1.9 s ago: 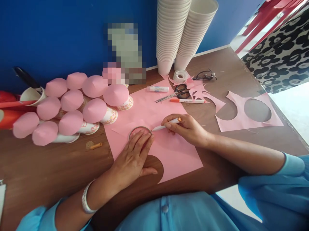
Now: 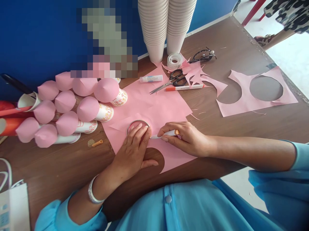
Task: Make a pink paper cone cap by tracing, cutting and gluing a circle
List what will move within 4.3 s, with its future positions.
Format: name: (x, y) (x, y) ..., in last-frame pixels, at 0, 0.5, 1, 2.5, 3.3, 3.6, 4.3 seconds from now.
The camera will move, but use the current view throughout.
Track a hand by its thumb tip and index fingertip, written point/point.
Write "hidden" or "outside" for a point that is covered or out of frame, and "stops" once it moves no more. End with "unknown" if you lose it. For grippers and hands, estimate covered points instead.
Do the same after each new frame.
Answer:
white marker pen: (165, 134) (163, 136) (196, 90) (127, 118) (116, 136) (117, 150) (72, 176)
left hand: (156, 159)/(152, 128) (156, 162)/(152, 129) (157, 163)/(153, 129) (117, 133)/(122, 127) (101, 135)/(109, 131) (111, 138)/(119, 139) (82, 167)/(79, 168)
right hand: (161, 136)/(158, 138) (160, 140)/(156, 141) (182, 113)/(174, 115) (147, 136)/(129, 130) (145, 140)/(123, 129) stops

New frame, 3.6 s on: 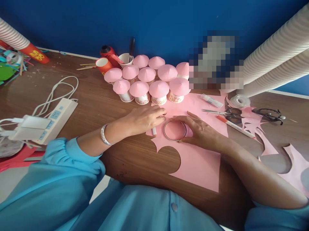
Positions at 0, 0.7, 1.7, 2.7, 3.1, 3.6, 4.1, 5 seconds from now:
white marker pen: (154, 128) (132, 121) (149, 129) (148, 137) (149, 139) (150, 141) (153, 145) (163, 146)
left hand: (158, 117)/(159, 122) (140, 121)/(140, 120) (154, 128)/(152, 130) (153, 137)/(153, 137) (153, 139)/(154, 140) (154, 141)/(156, 142) (159, 147)/(162, 146) (166, 147)/(171, 146)

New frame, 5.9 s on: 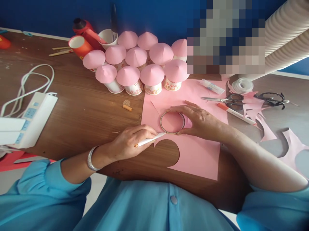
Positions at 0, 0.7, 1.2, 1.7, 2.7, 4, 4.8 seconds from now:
white marker pen: (150, 139) (138, 133) (153, 140) (161, 142) (137, 112) (181, 150) (219, 123)
metal bangle ring: (172, 121) (172, 121) (172, 121) (172, 121) (186, 106) (154, 108) (154, 108)
orange pen cap: (127, 108) (127, 108) (127, 108) (127, 108) (127, 108) (127, 108) (167, 118)
left hand: (154, 140)/(157, 140) (145, 132)/(145, 132) (155, 139)/(159, 140) (157, 139)/(162, 141) (137, 110)/(131, 113) (155, 140)/(166, 137) (167, 121)/(168, 117)
right hand: (176, 131)/(168, 113) (176, 131)/(168, 113) (176, 134)/(168, 111) (183, 126)/(171, 109) (189, 118)/(189, 92) (180, 131)/(165, 137) (200, 121)/(195, 118)

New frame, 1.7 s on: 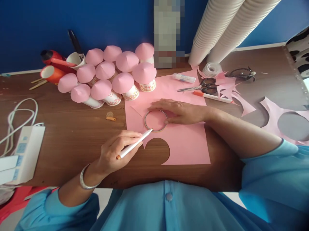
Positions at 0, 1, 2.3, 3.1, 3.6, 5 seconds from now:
white marker pen: (135, 144) (100, 124) (133, 148) (177, 114) (165, 121) hidden
metal bangle ring: (155, 119) (162, 103) (122, 115) (122, 115) (122, 115) (129, 117)
orange pen cap: (111, 118) (111, 118) (111, 118) (143, 119) (150, 120) hidden
left hand: (141, 142)/(141, 142) (109, 121)/(107, 124) (134, 144)/(138, 139) (140, 123)/(141, 119) (151, 123)/(151, 120) (135, 127)/(139, 114)
right hand: (164, 122)/(148, 110) (165, 114)/(159, 90) (142, 130)/(138, 138) (172, 115)/(168, 113) (167, 123)/(163, 117) (200, 83)/(200, 84)

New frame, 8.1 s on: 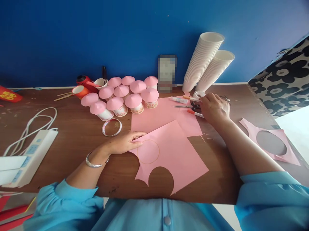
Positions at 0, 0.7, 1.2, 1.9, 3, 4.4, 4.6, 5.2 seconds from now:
pink paper sheet with round cutouts: (168, 153) (168, 151) (166, 135) (165, 128) hidden (163, 125) stops
black-handled scissors: (191, 107) (191, 107) (193, 109) (196, 116) (171, 165) (173, 150) stops
left hand: (144, 142)/(149, 137) (144, 142)/(143, 142) (145, 135)/(145, 134) (133, 126)/(145, 127) unknown
right hand: (202, 102)/(200, 104) (201, 107)/(199, 108) (201, 109)/(197, 108) (194, 124)/(192, 126) (176, 190)/(162, 182) (172, 162)/(169, 168) (171, 162)/(168, 166) (170, 160)/(170, 168)

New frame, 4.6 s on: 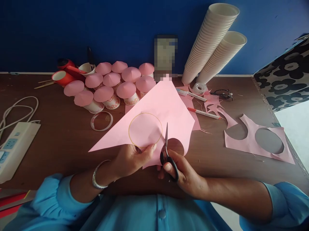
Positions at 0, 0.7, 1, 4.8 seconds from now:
left hand: (156, 145)/(150, 161) (155, 144)/(142, 155) (156, 147)/(142, 157) unknown
right hand: (163, 163)/(160, 165) (163, 161)/(163, 167) (162, 161)/(165, 168) (169, 161)/(170, 173)

